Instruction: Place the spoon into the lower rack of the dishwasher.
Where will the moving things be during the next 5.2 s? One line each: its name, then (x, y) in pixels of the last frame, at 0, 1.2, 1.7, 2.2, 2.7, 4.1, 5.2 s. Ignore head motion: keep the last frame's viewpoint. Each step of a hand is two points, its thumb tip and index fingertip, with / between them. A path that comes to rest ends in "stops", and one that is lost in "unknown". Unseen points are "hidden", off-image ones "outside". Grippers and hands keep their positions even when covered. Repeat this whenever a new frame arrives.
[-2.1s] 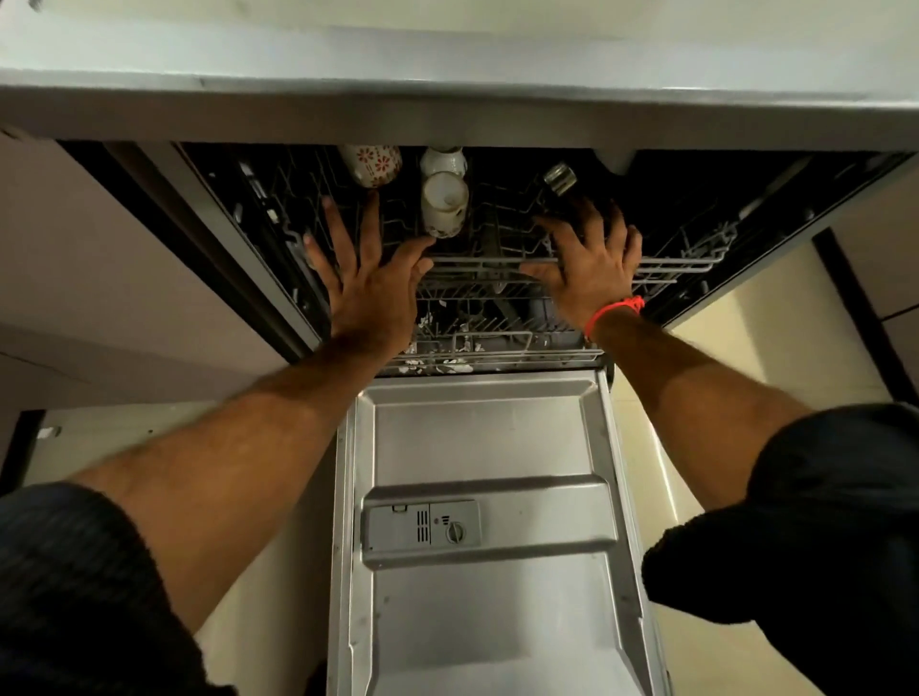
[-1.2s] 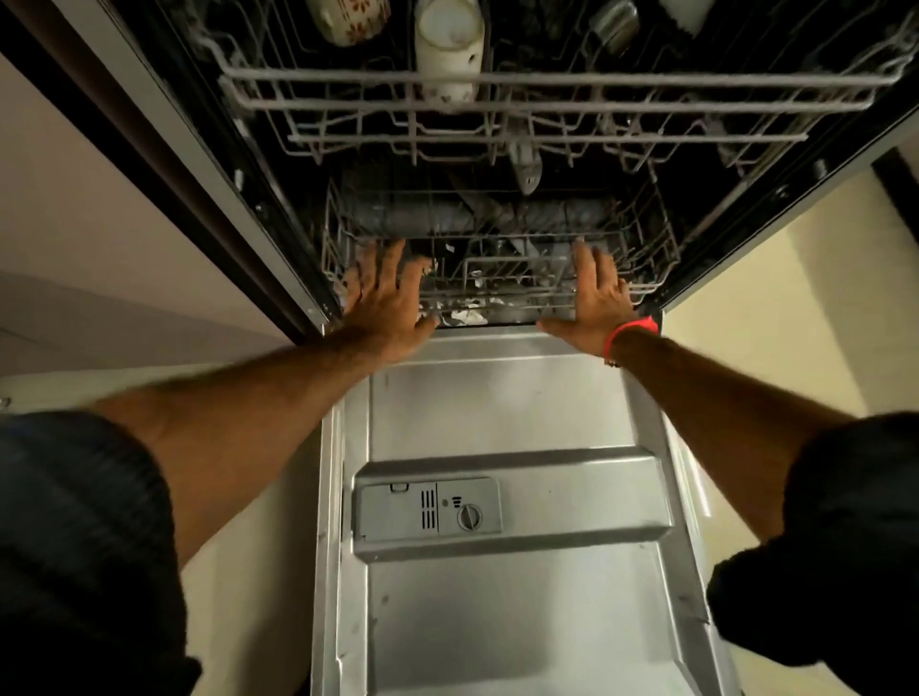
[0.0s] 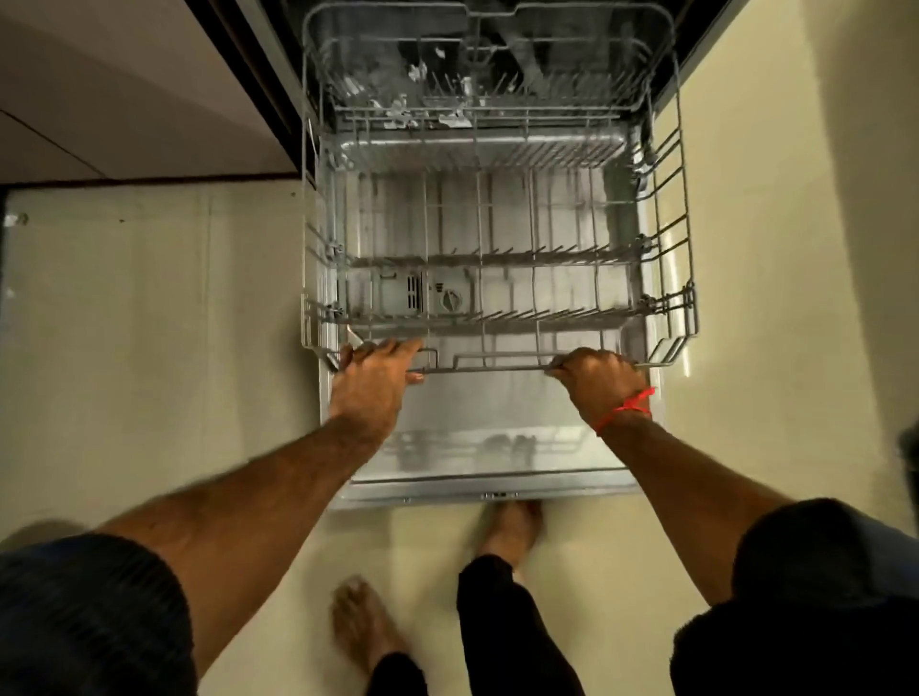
lower dishwasher wire rack: (495, 201) (498, 259) stops

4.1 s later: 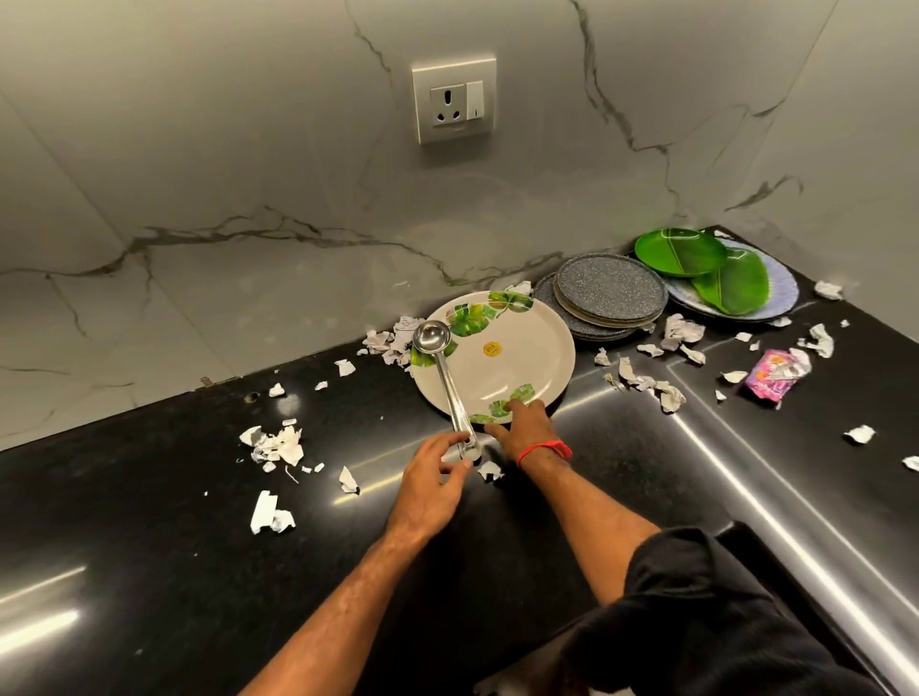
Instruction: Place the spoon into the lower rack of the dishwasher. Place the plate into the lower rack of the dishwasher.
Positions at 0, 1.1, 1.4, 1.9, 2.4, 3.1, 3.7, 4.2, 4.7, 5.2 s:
steel ladle spoon: (451, 390) (494, 424) (607, 562) outside hidden outside outside outside outside hidden
left hand: (466, 459)/(466, 433) (393, 427)/(380, 410) (529, 489)/(543, 510) outside outside outside outside outside outside outside
right hand: (485, 427)/(504, 413) (570, 460)/(560, 459) (781, 623)/(760, 616) outside unknown

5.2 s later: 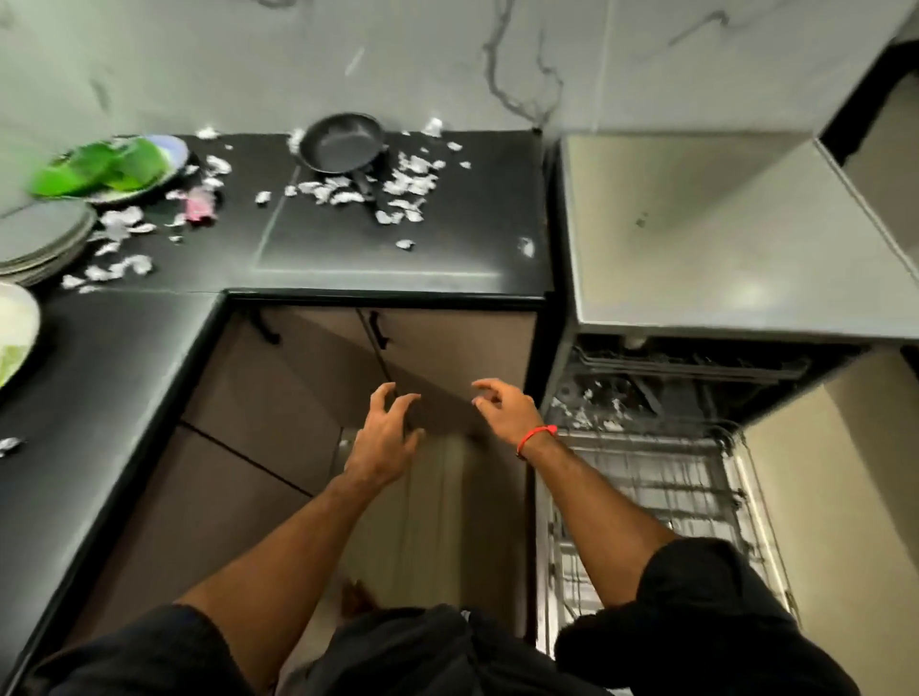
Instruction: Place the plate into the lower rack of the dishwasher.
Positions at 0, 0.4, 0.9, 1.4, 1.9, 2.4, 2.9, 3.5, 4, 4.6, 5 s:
large white plate with green leaf print: (11, 333) (11, 333) (11, 333) (11, 333) outside (134, 352) (345, 332) (610, 464) (781, 529) (788, 561) (768, 571)
left hand: (417, 435)/(411, 399) (230, 395)/(218, 368) (27, 420)/(10, 402) outside outside outside (234, 313)/(232, 301) (519, 394)/(520, 384) (713, 446)/(711, 429) (734, 484)/(749, 483) (731, 501)/(733, 497)
right hand: (474, 403)/(469, 389) (298, 354)/(291, 343) (92, 353)/(83, 344) (21, 342)/(38, 340) outside (178, 296)/(164, 304) (399, 307)/(397, 308) (728, 508)/(726, 495) (870, 641)/(868, 642) (831, 647)/(836, 652) (797, 648)/(799, 652)

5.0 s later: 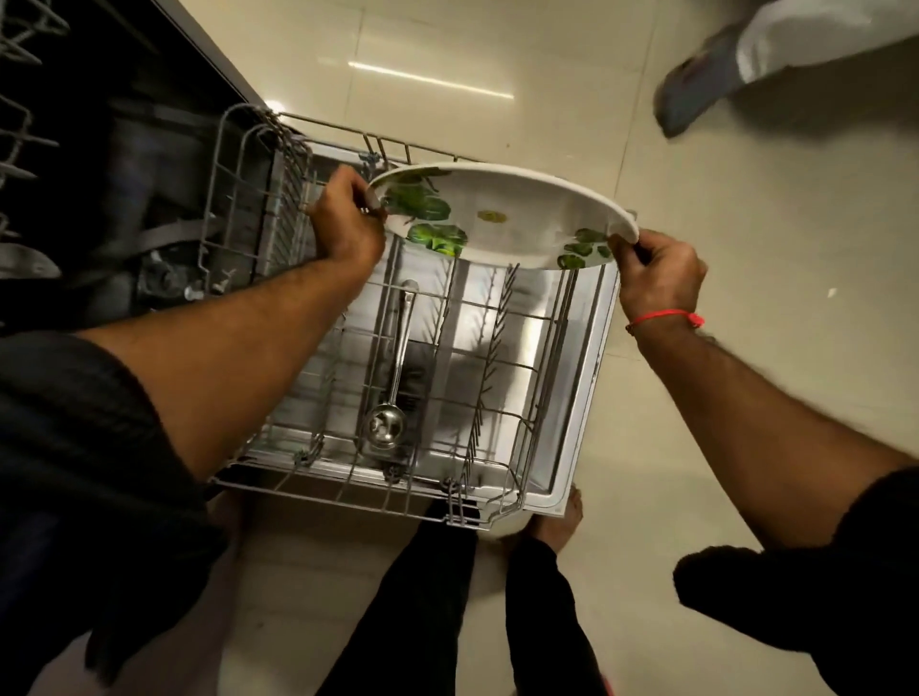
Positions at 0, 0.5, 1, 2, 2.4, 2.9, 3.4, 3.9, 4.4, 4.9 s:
large white plate with green leaf print: (498, 217) (480, 229) (484, 272) stops
left hand: (374, 215)/(368, 207) (394, 250)/(333, 179) (414, 363)/(340, 288) unknown
right hand: (612, 237)/(614, 231) (591, 270)/(595, 241) (589, 321)/(603, 282) unknown

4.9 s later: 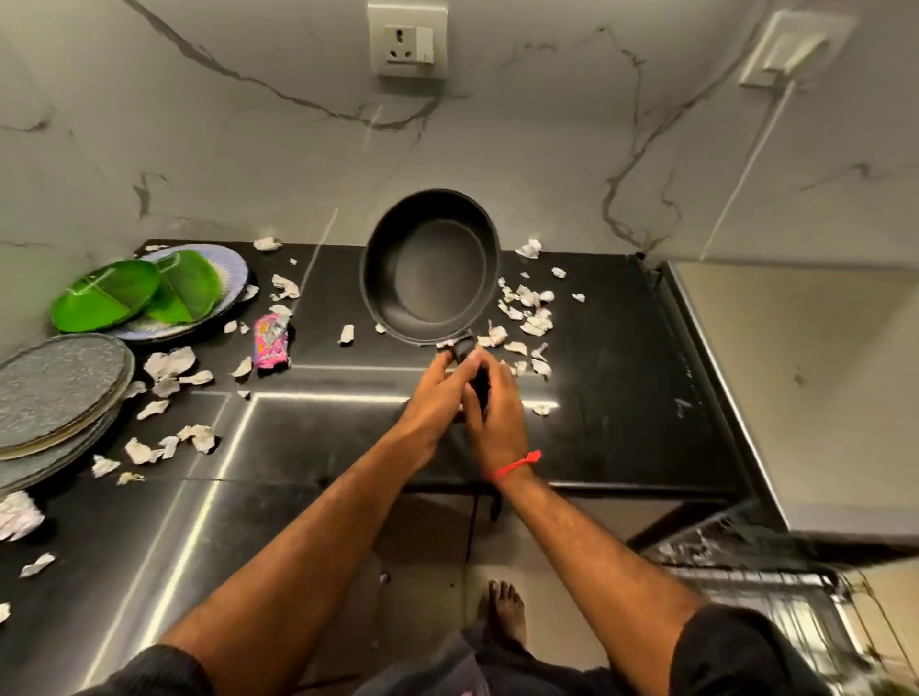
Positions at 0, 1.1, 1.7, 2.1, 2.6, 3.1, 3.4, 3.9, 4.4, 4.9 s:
small black and blue frying pan: (431, 267) outside outside outside outside outside outside outside outside hidden
left hand: (472, 355)/(473, 357) outside outside outside outside outside outside outside (524, 614)/(540, 588) (371, 498)/(379, 465)
right hand: (464, 382)/(474, 356) outside outside outside outside outside outside outside (586, 608)/(576, 589) (431, 458)/(422, 442)

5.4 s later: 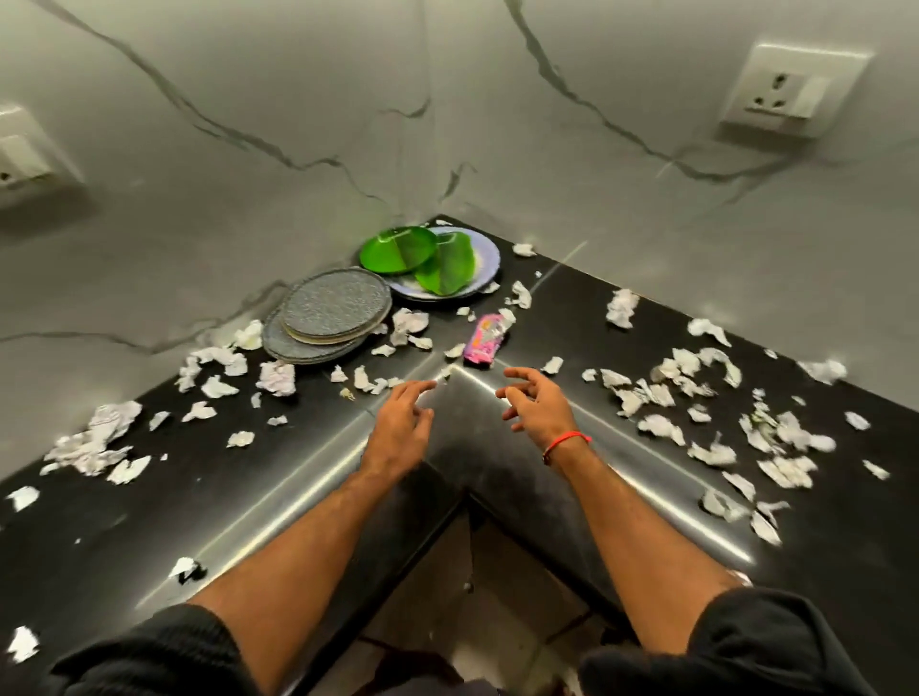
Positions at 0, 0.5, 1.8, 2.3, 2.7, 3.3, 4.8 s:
small grey speckled plate: (335, 303) (335, 303) (321, 332) (349, 385) (366, 409) (452, 428) outside
small tan speckled plate: hidden (332, 327) (365, 311) (366, 399) (385, 407) (385, 407) hidden
left hand: (428, 410)/(435, 385) (324, 351)/(320, 332) (260, 349)/(270, 353) (285, 402)/(286, 403) (296, 404)/(300, 415) (382, 417)/(389, 419) outside
right hand: (511, 392)/(504, 376) (396, 333)/(396, 318) (397, 332)/(393, 321) (409, 375)/(422, 379) (430, 402)/(434, 398) (524, 421)/(522, 407) outside

